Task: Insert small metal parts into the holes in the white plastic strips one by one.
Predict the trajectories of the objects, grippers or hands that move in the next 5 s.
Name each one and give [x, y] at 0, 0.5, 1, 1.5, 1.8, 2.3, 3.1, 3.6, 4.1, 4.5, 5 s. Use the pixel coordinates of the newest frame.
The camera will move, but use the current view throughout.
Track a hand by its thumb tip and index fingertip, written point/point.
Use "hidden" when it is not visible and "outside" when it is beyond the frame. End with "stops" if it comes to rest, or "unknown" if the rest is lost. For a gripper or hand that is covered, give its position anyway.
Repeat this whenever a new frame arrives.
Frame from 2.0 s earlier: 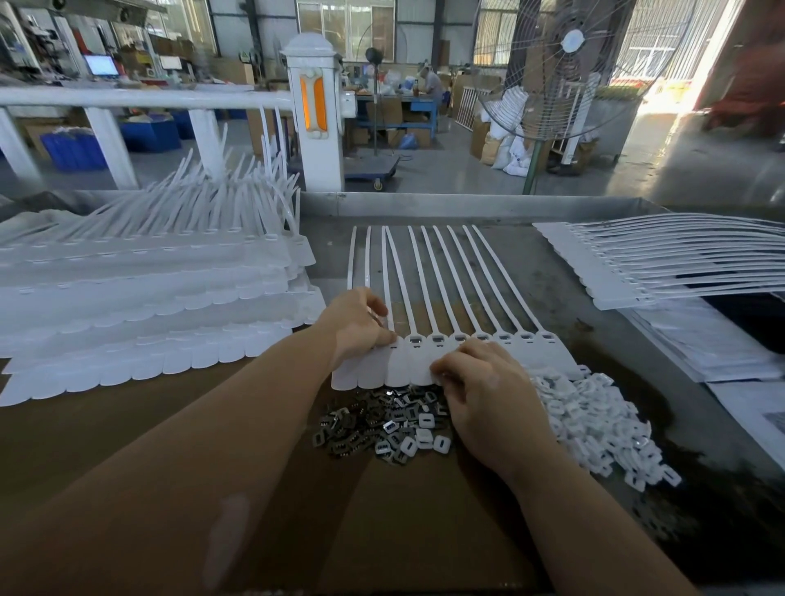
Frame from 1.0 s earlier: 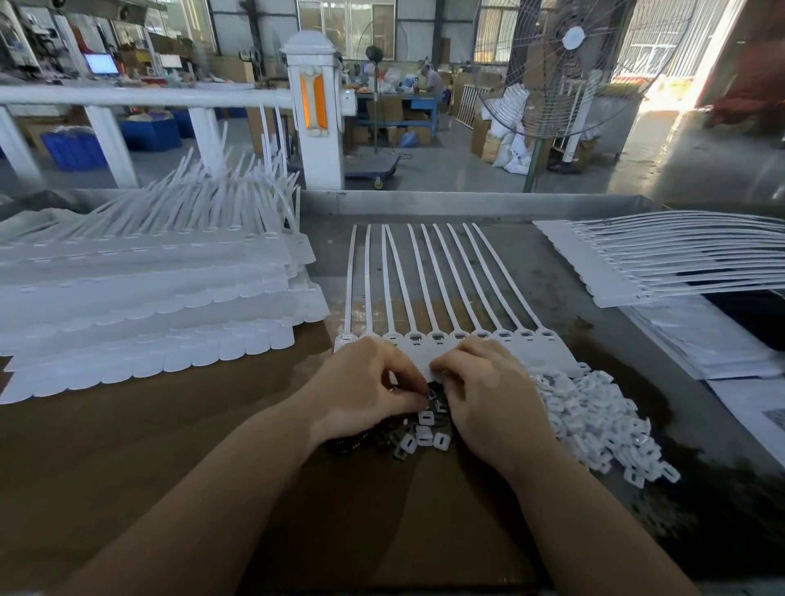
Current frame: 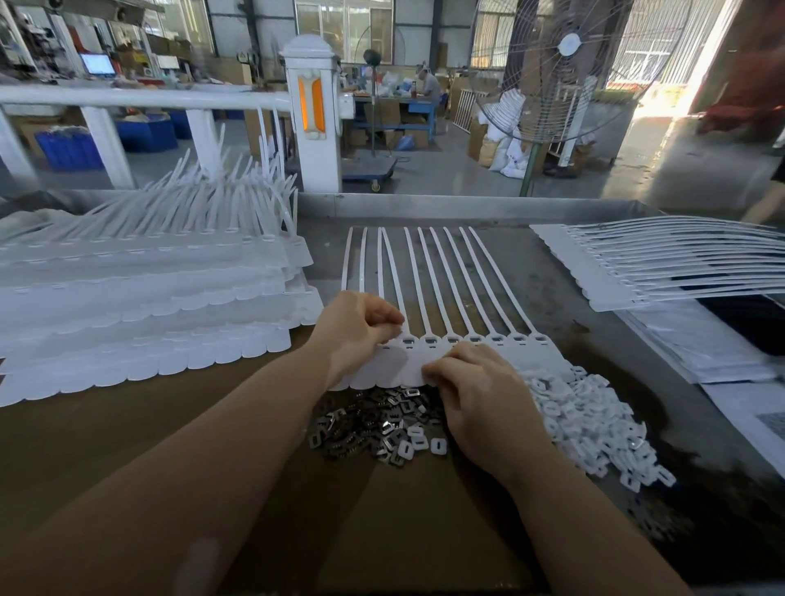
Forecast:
small slotted metal insert: hidden hidden hidden hidden hidden hidden [425, 395] [426, 332] [432, 338] stops
left hand: [402, 328]/[409, 321] [407, 331]/[414, 330] [411, 330]/[414, 329] [413, 341]/[410, 325] [409, 342]/[414, 329] [405, 332]/[414, 323] [431, 385]/[440, 389] [424, 321]/[426, 325] [429, 334]/[434, 334] [435, 340]/[433, 335] [424, 332]/[429, 329]

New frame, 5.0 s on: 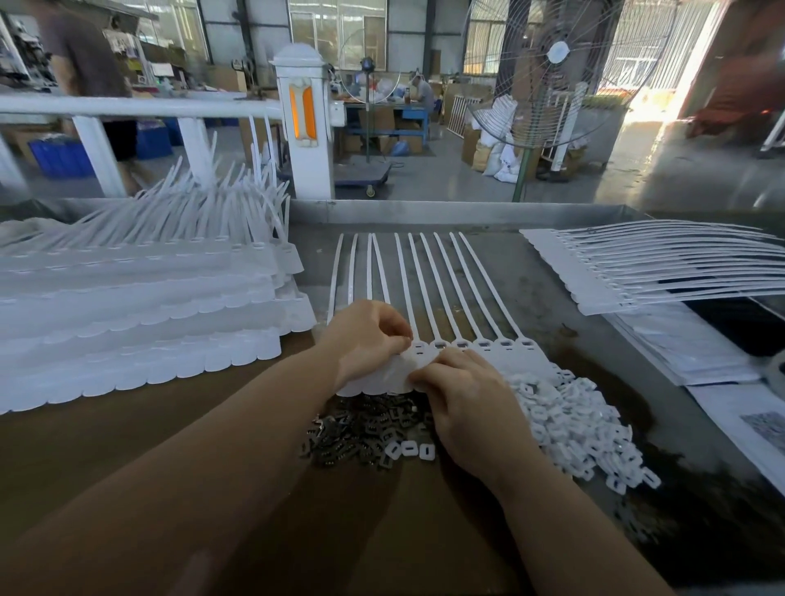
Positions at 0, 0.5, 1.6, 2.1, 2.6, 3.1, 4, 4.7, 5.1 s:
small slotted metal insert: [410, 449] [411, 446] [440, 343] [442, 344] [441, 346] [435, 343] stops
small slotted metal insert: hidden hidden hidden hidden hidden hidden [391, 430] [412, 383] [439, 361]
left hand: [410, 338]/[415, 335] [421, 445]/[425, 432] [440, 329]/[441, 334] [444, 334]/[445, 338] [441, 341]/[444, 350] [401, 338]/[414, 338] [359, 336]/[351, 329] [363, 349]/[352, 328] [355, 347]/[351, 321]
right hand: [426, 384]/[410, 381] [425, 379]/[410, 377] [433, 385]/[414, 381] [433, 384]/[417, 382] [431, 384]/[413, 383] [432, 386]/[415, 386] [382, 437]/[383, 428] [416, 381]/[410, 384] [449, 372]/[438, 368]

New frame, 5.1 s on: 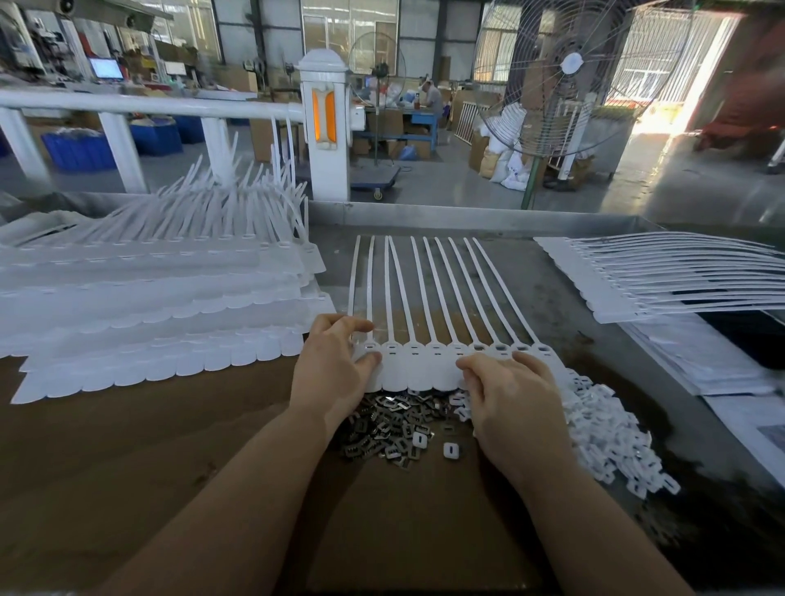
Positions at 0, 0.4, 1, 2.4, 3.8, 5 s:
small slotted metal insert: [420, 440] [420, 440] [416, 430] [477, 337] [474, 346] hidden
right hand: [471, 375]/[460, 370] [456, 381]/[445, 375] [410, 431]/[408, 425] [483, 331]/[471, 331] [494, 343]/[471, 345] [430, 448]/[424, 438]

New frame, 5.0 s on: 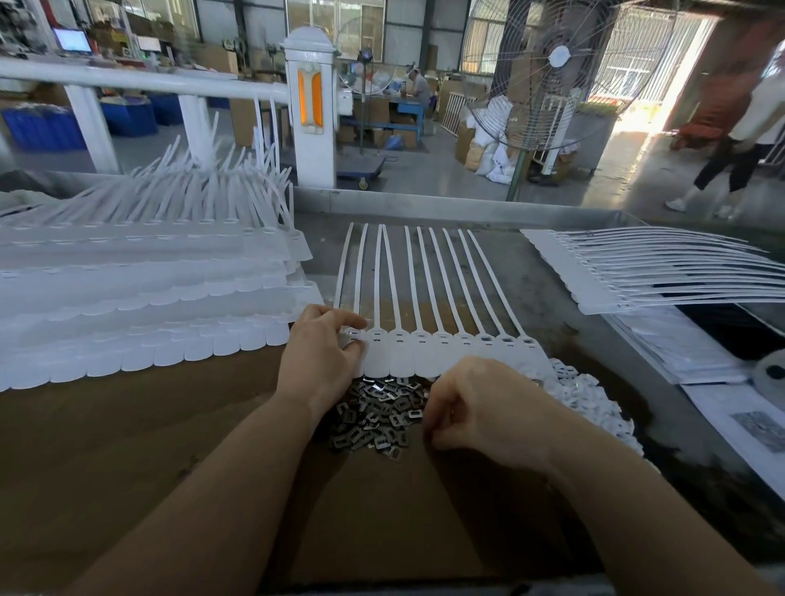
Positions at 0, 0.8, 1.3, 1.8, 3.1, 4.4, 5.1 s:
small slotted metal insert: [432, 440] [489, 328] [484, 332] [483, 335] [482, 337] hidden hidden
right hand: [421, 436]/[415, 426] [496, 325]/[488, 327] [488, 324]/[482, 330] [500, 328]/[484, 331] [520, 337]/[483, 335] [514, 324]/[506, 329] [511, 325]/[504, 332]

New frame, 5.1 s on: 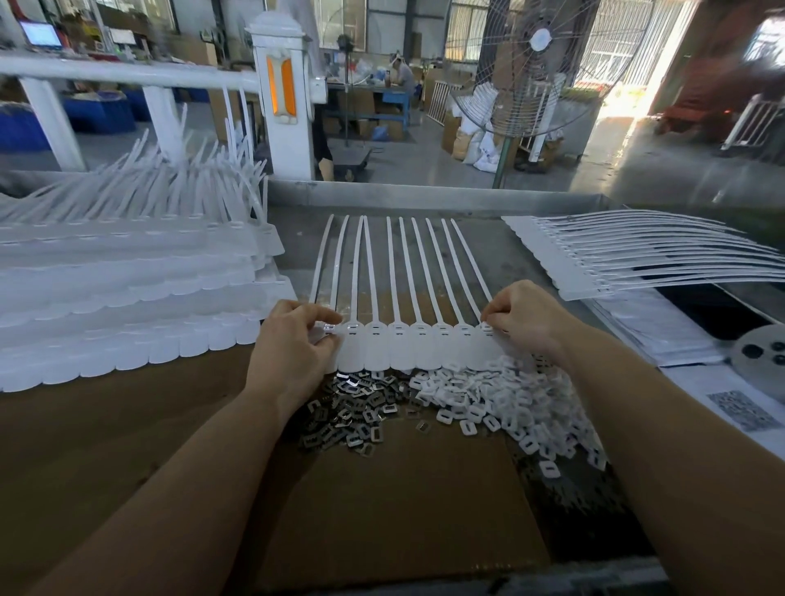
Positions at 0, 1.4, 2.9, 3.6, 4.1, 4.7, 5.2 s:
white plastic seal strip with ten tails: [408, 332] [410, 331] [432, 332] stops
small slotted metal insert: hidden [448, 365] [509, 316] [510, 324] stops
right hand: [488, 314]/[482, 321] [440, 358]/[442, 358] [520, 312]/[504, 309] [517, 317]/[507, 316] [513, 318]/[505, 318] stops

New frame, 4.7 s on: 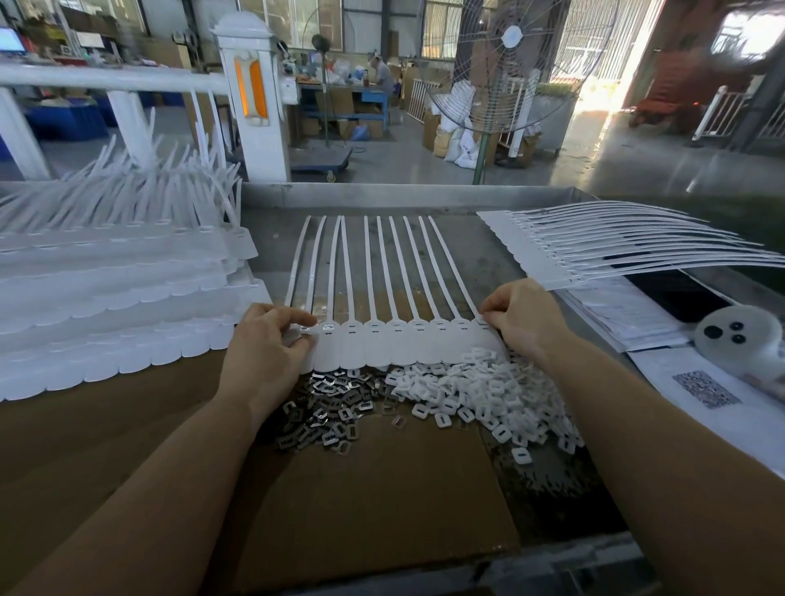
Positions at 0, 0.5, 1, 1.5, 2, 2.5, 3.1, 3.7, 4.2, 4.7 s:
white plastic seal strip with ten tails: [407, 328] [408, 329] [407, 329] [407, 329] [408, 329] [407, 330] [408, 329] [407, 330] [387, 328] [387, 328]
left hand: [314, 329]/[317, 318] [315, 327]/[318, 318] [313, 328]/[316, 319] [313, 326]/[315, 320] [314, 326]/[316, 320] [315, 325]/[315, 320] [315, 326]/[317, 321] [315, 325]/[316, 320] [287, 324]/[309, 313] [282, 324]/[306, 314]
right hand: [486, 311]/[477, 313] [486, 316]/[481, 317] [484, 317]/[476, 318] [489, 318]/[479, 318] [492, 313]/[482, 321] [486, 323]/[479, 321] [482, 325]/[479, 321] [449, 309]/[437, 307] [367, 348]/[373, 338] [399, 365]/[390, 372]

